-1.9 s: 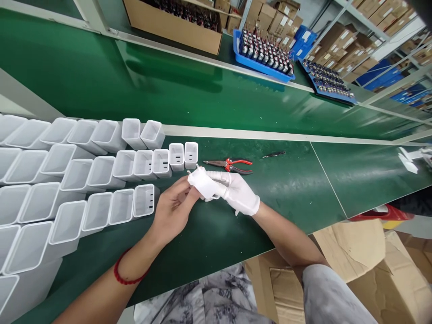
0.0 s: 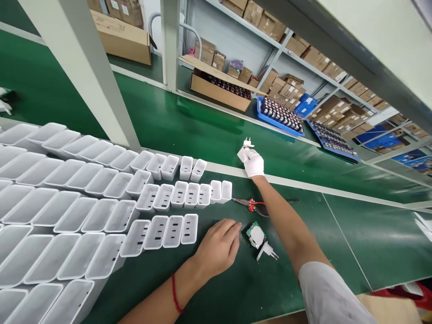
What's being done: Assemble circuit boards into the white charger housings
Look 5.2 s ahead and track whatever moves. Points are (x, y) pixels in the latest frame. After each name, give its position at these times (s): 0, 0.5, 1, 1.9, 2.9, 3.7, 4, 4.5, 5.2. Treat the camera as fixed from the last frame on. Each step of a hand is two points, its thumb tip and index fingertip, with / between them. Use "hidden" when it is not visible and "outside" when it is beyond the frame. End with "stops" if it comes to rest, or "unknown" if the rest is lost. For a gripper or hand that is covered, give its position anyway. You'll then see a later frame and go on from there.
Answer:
white charger with plug cap: (245, 152) (267, 160) stops
white charger housing: (226, 191) (226, 191) (230, 197) (242, 235) (244, 233) (244, 237) (238, 244) (242, 236) (243, 234)
circuit board with plug cap: (257, 237) (257, 237) (264, 231) (273, 230) (257, 238) (247, 226) (235, 230) (235, 228) (238, 228)
left hand: (235, 233)/(244, 225) (230, 223)/(237, 207) (224, 211)/(231, 208) (241, 251)/(245, 215) (241, 241)/(251, 222) (250, 247)/(247, 219) (245, 228)/(241, 219) (244, 225)/(239, 224) (242, 225)/(240, 216)
right hand: (246, 153)/(246, 148) (261, 184)/(262, 175) (264, 240)/(267, 224) (278, 245)/(274, 216) (259, 241)/(256, 232) (251, 229)/(243, 219) (250, 230)/(241, 210) (245, 229)/(233, 213) (254, 226)/(236, 210)

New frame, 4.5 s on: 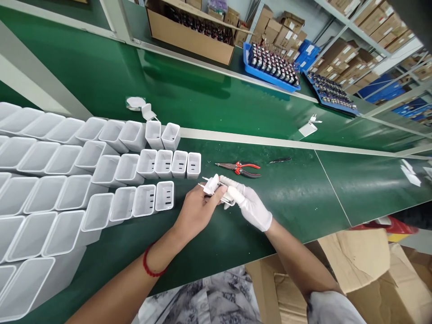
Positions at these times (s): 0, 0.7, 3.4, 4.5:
white charger housing: (226, 198) (231, 194) (337, 136) (337, 136)
circuit board with plug cap: (217, 191) (226, 188) (341, 128) (341, 128)
white charger housing: (194, 165) (194, 165) (205, 171) (233, 201)
circuit board with plug cap: (138, 105) (138, 105) (239, 122) (245, 203)
left hand: (224, 187)/(223, 187) (222, 187)/(222, 179) (197, 184)/(208, 179) (230, 209)/(239, 187)
right hand: (225, 190)/(216, 177) (233, 186)/(217, 174) (235, 126)/(243, 118) (251, 214)/(247, 196)

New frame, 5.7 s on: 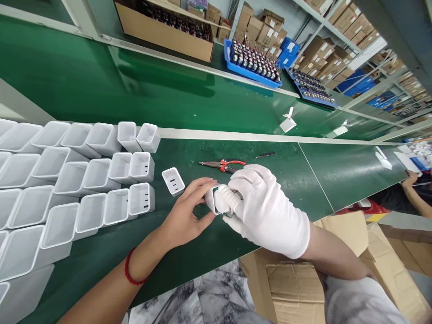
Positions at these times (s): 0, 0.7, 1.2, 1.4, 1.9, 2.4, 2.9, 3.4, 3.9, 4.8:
white charger housing: (214, 200) (215, 199) (214, 201) (205, 193) (213, 187) (220, 184) (213, 185) (202, 193) (211, 187) (183, 177)
circuit board with plug cap: hidden hidden (221, 201) (203, 185) (215, 178) (223, 175) (214, 178) (202, 184) (224, 161) (191, 148)
left hand: (211, 210)/(220, 185) (211, 211)/(219, 185) (214, 210)/(217, 186) (217, 207)/(210, 183) (208, 194)/(212, 180) (208, 190)/(210, 181) (208, 188)/(206, 179) (210, 191)/(209, 182) (206, 191)/(208, 180) (200, 193)/(201, 181)
right hand: (227, 206)/(224, 191) (225, 208)/(227, 194) (219, 209)/(214, 183) (228, 202)/(234, 165) (212, 200)/(205, 179) (219, 194)/(207, 177) (213, 200)/(208, 177) (216, 195)/(208, 182) (233, 182)/(226, 170) (228, 168)/(222, 158)

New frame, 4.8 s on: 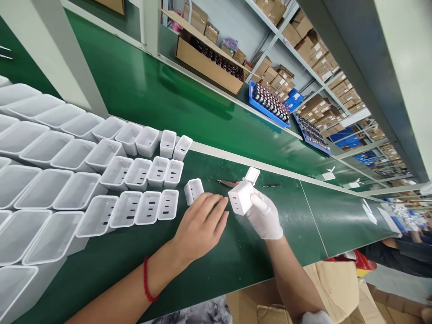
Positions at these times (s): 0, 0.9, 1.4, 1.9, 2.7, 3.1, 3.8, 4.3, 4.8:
white charger housing: (241, 198) (247, 142) (269, 144) stops
circuit board with plug cap: (252, 176) (251, 133) (274, 135) stops
white charger housing: (194, 191) (201, 192) (209, 193) (214, 201) (220, 203) (220, 201) (219, 200) (219, 203) (220, 204)
circuit board with plug cap: hidden (107, 86) (107, 86) (107, 86) (107, 86) (133, 92) (246, 198) (241, 201) (237, 202)
left hand: (224, 211)/(228, 200) (202, 203)/(216, 185) (211, 202)/(207, 174) (217, 210)/(213, 180) (217, 218)/(215, 188) (218, 216)/(216, 187) (222, 211)/(222, 186) (220, 213)/(228, 189) (220, 213)/(228, 190)
right hand: (251, 193)/(243, 182) (245, 145)/(247, 137) (233, 196)/(233, 177) (240, 188)/(237, 177) (129, 98)/(140, 84) (137, 109)/(144, 104) (244, 209)/(251, 179) (242, 210)/(241, 192) (240, 209)/(240, 201)

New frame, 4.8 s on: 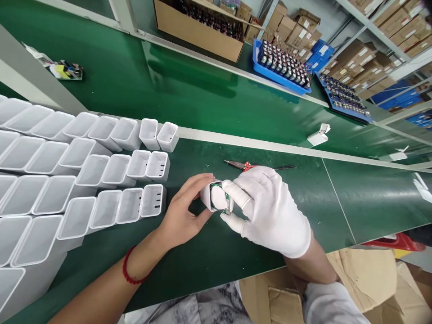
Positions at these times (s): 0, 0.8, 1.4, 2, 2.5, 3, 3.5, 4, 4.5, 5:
right hand: (228, 203)/(228, 193) (228, 204)/(229, 197) (230, 203)/(228, 195) (229, 207)/(228, 194) (227, 209)/(227, 191) (227, 208)/(227, 194) (230, 209)/(231, 202) stops

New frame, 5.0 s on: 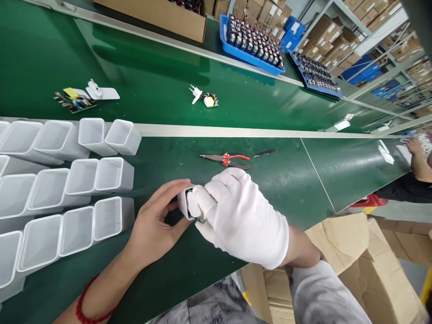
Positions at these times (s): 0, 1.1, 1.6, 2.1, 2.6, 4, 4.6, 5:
white charger housing: (187, 203) (187, 205) (190, 205) (179, 200) (177, 198) (179, 198) (180, 201) (198, 205)
circuit board with plug cap: (194, 204) (192, 209) (193, 195) (179, 190) (172, 190) (174, 189) (171, 189) (191, 198)
circuit board with plug cap: (209, 100) (209, 100) (209, 100) (235, 95) hidden (240, 144) stops
circuit board with plug cap: (77, 99) (77, 99) (77, 99) (77, 99) (77, 99) (222, 104) (181, 154) (181, 154)
left hand: (190, 212)/(192, 188) (192, 215)/(194, 190) (193, 217)/(193, 185) (170, 196)/(184, 179) (168, 194)/(177, 174) (169, 202)/(178, 175) (164, 195)/(175, 176) (182, 208)/(189, 183)
right hand: (201, 210)/(203, 203) (192, 216)/(192, 198) (243, 112)/(252, 96) (246, 111)/(256, 102) (216, 120)/(202, 109) (223, 113)/(222, 94) (193, 173)/(183, 154) (188, 208)/(182, 192)

